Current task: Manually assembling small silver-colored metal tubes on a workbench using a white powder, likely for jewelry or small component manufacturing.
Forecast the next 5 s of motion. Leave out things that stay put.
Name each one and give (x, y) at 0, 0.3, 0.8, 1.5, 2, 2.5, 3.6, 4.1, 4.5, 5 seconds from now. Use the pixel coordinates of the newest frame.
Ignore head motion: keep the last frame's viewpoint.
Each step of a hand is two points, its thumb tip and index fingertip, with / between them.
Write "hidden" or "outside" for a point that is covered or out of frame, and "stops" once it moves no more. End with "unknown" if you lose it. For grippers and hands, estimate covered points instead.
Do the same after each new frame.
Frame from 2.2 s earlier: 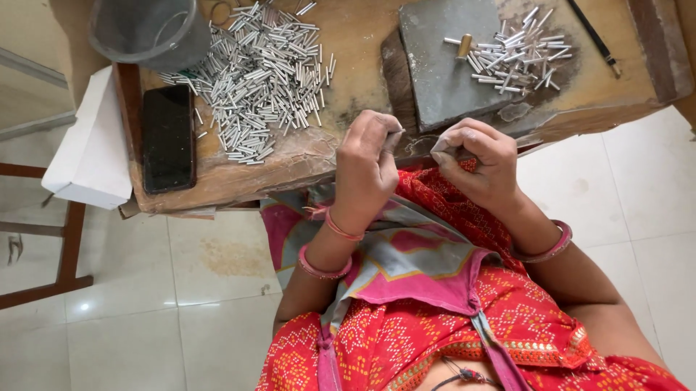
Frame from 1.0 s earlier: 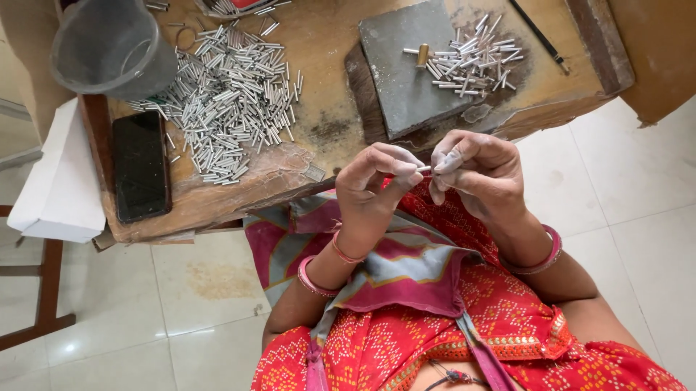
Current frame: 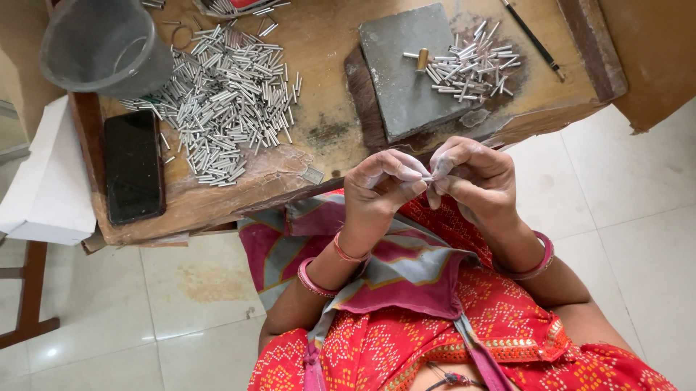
small silver metal tube: (427, 179) (424, 174) (429, 176) (433, 184) (429, 181) (430, 109) hidden hidden hidden hidden
left hand: (423, 184)/(414, 180) (419, 181)/(410, 177) (425, 183)/(417, 177) (428, 189)/(419, 186) (428, 184)/(416, 185) (391, 101)/(381, 96) (323, 55)/(352, 37) (364, 122)/(362, 98) (367, 119)/(364, 112) (395, 151)/(396, 149)
right hand: (448, 183)/(443, 177) (444, 172)/(443, 167) (441, 175)/(441, 165) (437, 179)/(447, 174) (434, 183)/(440, 179) (438, 106)/(447, 109) (375, 117)/(371, 107) (378, 111)/(376, 105) (383, 112)/(381, 101) (414, 153)/(405, 150)

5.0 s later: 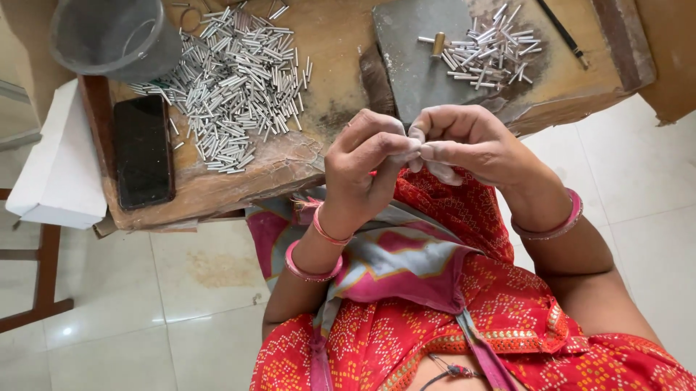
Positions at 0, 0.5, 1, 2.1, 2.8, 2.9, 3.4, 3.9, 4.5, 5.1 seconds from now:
left hand: (408, 147)/(410, 145) (406, 162)/(404, 160) (305, 72)/(294, 68) (418, 160)/(421, 152) (425, 180)/(412, 177) (426, 179)/(412, 176) (427, 176)/(414, 174) (428, 178)/(420, 172) (432, 181)/(421, 174) (438, 183)/(428, 184)
right hand: (427, 149)/(417, 146) (414, 168)/(422, 155) (432, 141)/(434, 137) (439, 151)/(433, 148) (452, 178)/(453, 173) (451, 176)/(452, 171) (449, 171)/(450, 166) (449, 175)/(451, 165) (445, 175)/(456, 165) (448, 180)/(458, 175)

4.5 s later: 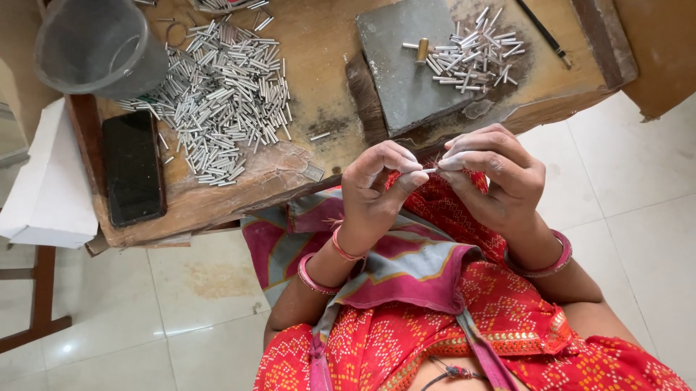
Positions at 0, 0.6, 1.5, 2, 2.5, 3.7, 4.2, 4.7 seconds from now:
small silver metal tube: (428, 171) (436, 177) (431, 185) hidden hidden hidden hidden hidden
small tuft of brown bristles: hidden hidden hidden hidden hidden (401, 149) (409, 155) (361, 141)
left hand: (426, 179)/(415, 172) (432, 180)/(422, 181) (430, 186)/(417, 186) (415, 138)/(363, 76) (339, 111)/(342, 76) (405, 161)/(406, 133) (397, 155)/(398, 151) (352, 142)/(346, 144)
right hand: (439, 172)/(449, 162) (441, 177)/(451, 172) (442, 188)/(447, 180) (484, 70)/(489, 71) (384, 115)/(381, 106) (421, 140)/(415, 138) (414, 159)/(422, 142) (396, 134)/(395, 119)

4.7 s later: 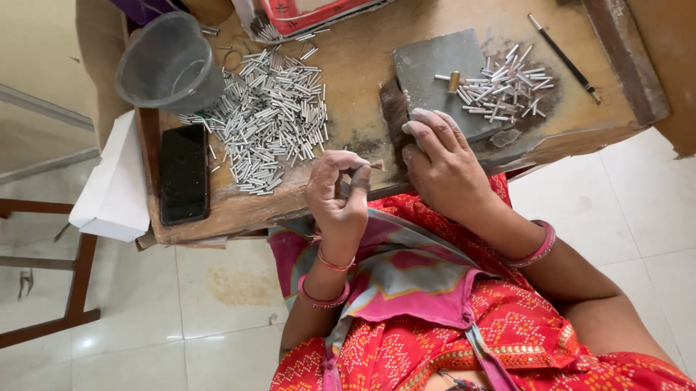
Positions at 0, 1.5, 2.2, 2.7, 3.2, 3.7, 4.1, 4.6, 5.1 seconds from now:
small silver metal tube: hidden hidden (423, 173) (433, 183) (435, 183) (433, 186) (434, 183) (433, 188) hidden
left hand: (367, 167)/(362, 168) (416, 175)/(417, 168) (425, 186)/(422, 183) (431, 192)/(419, 188) (434, 194)/(423, 195) (429, 195)/(423, 191) (435, 195)/(422, 191) (439, 196)/(425, 198) (434, 184)/(422, 186)
right hand: (408, 162)/(407, 148) (438, 167)/(431, 168) (452, 190)/(449, 185) (455, 187)/(453, 184) (446, 188)/(453, 185) (444, 191)/(447, 177) (442, 195)/(453, 179) (446, 193)/(450, 187) (438, 182)/(442, 173)

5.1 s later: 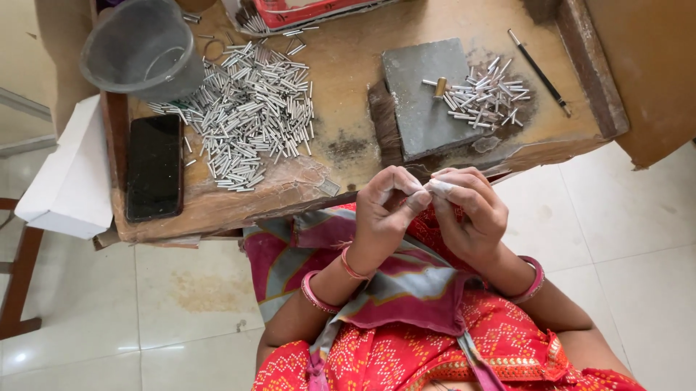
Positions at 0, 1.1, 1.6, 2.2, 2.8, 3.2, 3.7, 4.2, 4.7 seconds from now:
small tuft of brown bristles: hidden hidden hidden (406, 158) (414, 170) (358, 153) hidden hidden hidden
left hand: (426, 196)/(415, 197) (327, 82)/(351, 72) (374, 139)/(374, 120) (400, 170)/(403, 135) (404, 170)/(404, 165) (345, 153)/(343, 153) (389, 177)/(389, 177) (299, 130)/(291, 125) (403, 165)/(411, 158)
right hand: (431, 194)/(436, 185) (382, 133)/(377, 121) (387, 138)/(387, 127) (425, 160)/(420, 159) (419, 168)/(424, 164) (395, 162)/(394, 147) (400, 186)/(405, 179) (417, 172)/(418, 167) (425, 170)/(422, 168)

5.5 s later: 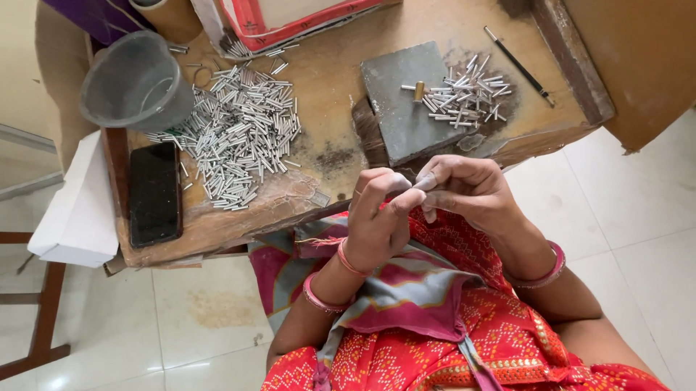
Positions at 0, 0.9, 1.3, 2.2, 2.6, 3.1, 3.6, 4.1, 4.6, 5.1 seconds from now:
small silver metal tube: hidden (418, 183) (418, 181) (418, 175) (420, 186) (423, 200) (426, 213) hidden hidden hidden
left hand: (408, 200)/(419, 191) (414, 188)/(402, 187) (412, 187)/(402, 183) (405, 179)/(398, 172) (418, 187)/(420, 178) (418, 195)/(416, 189) (421, 201)/(422, 198) (402, 207)/(401, 198) (376, 223)/(374, 217) (381, 203)/(377, 193)
right hand: (432, 198)/(430, 190) (433, 186)/(432, 178) (427, 186)/(428, 160) (429, 176)/(428, 169) (427, 185)/(446, 160) (430, 189)/(432, 182) (436, 190)/(434, 189) (421, 197)/(422, 190) (409, 192)/(410, 189) (402, 189)/(397, 173)

